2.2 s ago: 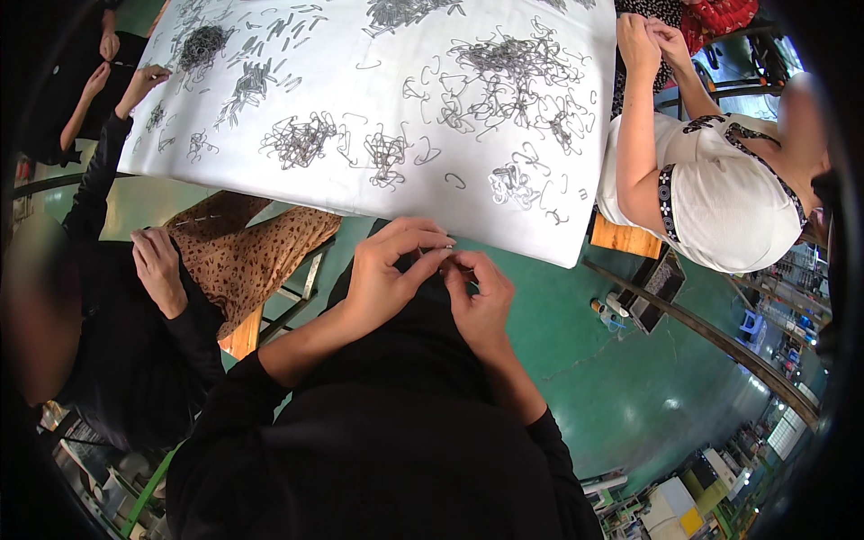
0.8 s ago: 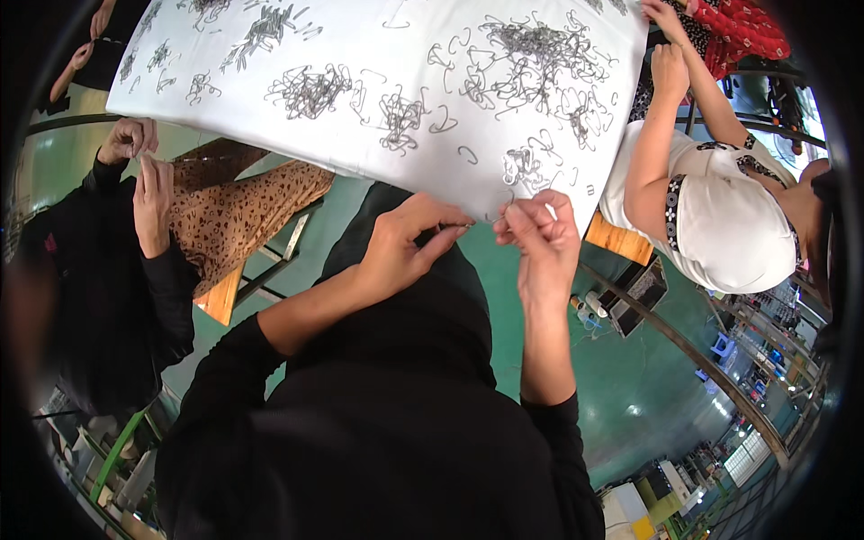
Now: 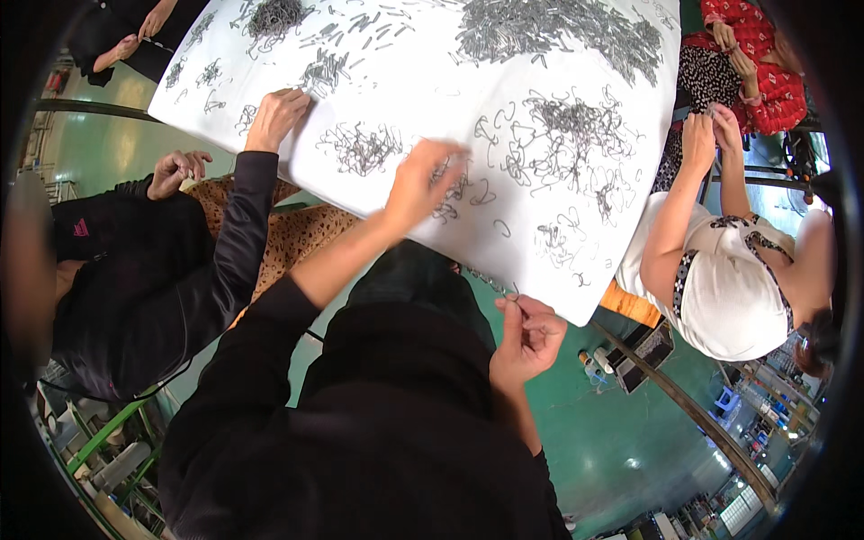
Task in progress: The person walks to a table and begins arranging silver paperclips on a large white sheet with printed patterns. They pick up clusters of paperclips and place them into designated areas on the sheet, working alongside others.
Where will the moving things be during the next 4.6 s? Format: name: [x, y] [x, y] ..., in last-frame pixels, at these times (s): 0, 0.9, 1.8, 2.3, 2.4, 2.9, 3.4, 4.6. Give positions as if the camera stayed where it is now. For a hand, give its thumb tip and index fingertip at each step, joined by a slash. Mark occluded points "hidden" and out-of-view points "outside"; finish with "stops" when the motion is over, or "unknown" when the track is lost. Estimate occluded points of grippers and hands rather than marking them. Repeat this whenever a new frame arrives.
small flat silver link: hidden [496, 174] [504, 288] hidden hidden hidden hidden hidden
curved silver wire clip: hidden hidden hidden hidden [545, 165] [541, 270] [523, 290] hidden
left hand: [458, 168]/[460, 153] [490, 181]/[488, 175] [491, 295]/[500, 285] [489, 296]/[495, 287] [490, 295]/[494, 285] [491, 294]/[497, 287] [495, 296]/[506, 282] [502, 234]/[501, 228]
right hand: [507, 307]/[528, 320] [498, 303]/[508, 318] [530, 271]/[538, 268] [542, 169]/[548, 169] [542, 164]/[545, 167] [540, 283]/[554, 270] [523, 301]/[545, 306] [497, 294]/[512, 305]

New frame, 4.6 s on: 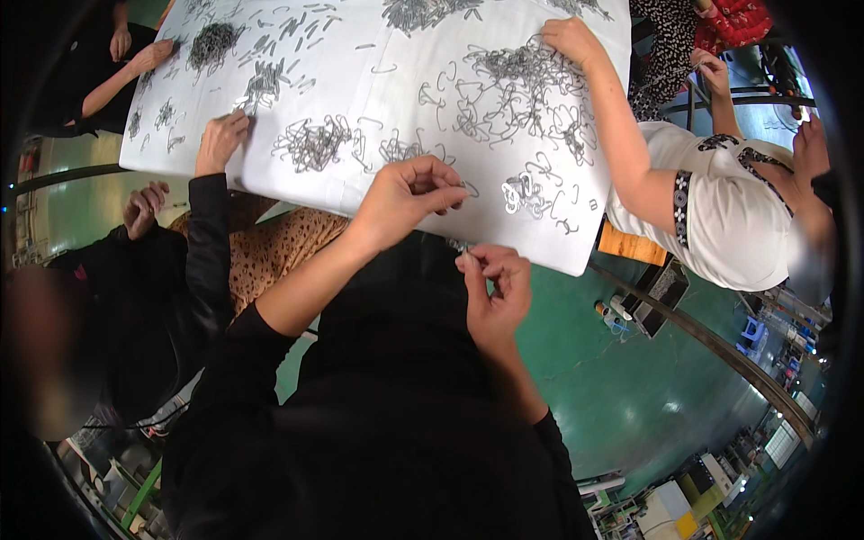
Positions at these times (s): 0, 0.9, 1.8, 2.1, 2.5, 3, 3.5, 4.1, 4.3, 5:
chain of silver metal links: [459, 246] [466, 253] [458, 261] [458, 260] [448, 267] [466, 266] [453, 252] [455, 261] [457, 261] [472, 267]
small flat silver link: [462, 188] [468, 251] hidden hidden hidden hidden hidden hidden hidden hidden
curved silver wire clip: hidden hidden [521, 143] [478, 264] [471, 269] hidden hidden hidden hidden hidden
small flat silver link: hidden hidden hidden hidden hidden hidden hidden [422, 88] [464, 198] [475, 261]
left hand: [459, 196]/[458, 191] [460, 258]/[460, 245] [454, 267]/[450, 256] [453, 270]/[451, 259] [451, 274]/[452, 250] [406, 31]/[401, 25] [402, 33]/[402, 29] [416, 90]/[419, 90] [455, 208]/[459, 198] [460, 265]/[466, 255]
right hand: [467, 259]/[485, 269] [506, 216]/[514, 208] [521, 137]/[536, 127] [478, 275]/[507, 250] [474, 280]/[506, 268] [472, 282]/[504, 284] [455, 267]/[480, 268] [460, 271]/[477, 266] [465, 269]/[483, 264] [467, 273]/[484, 270]

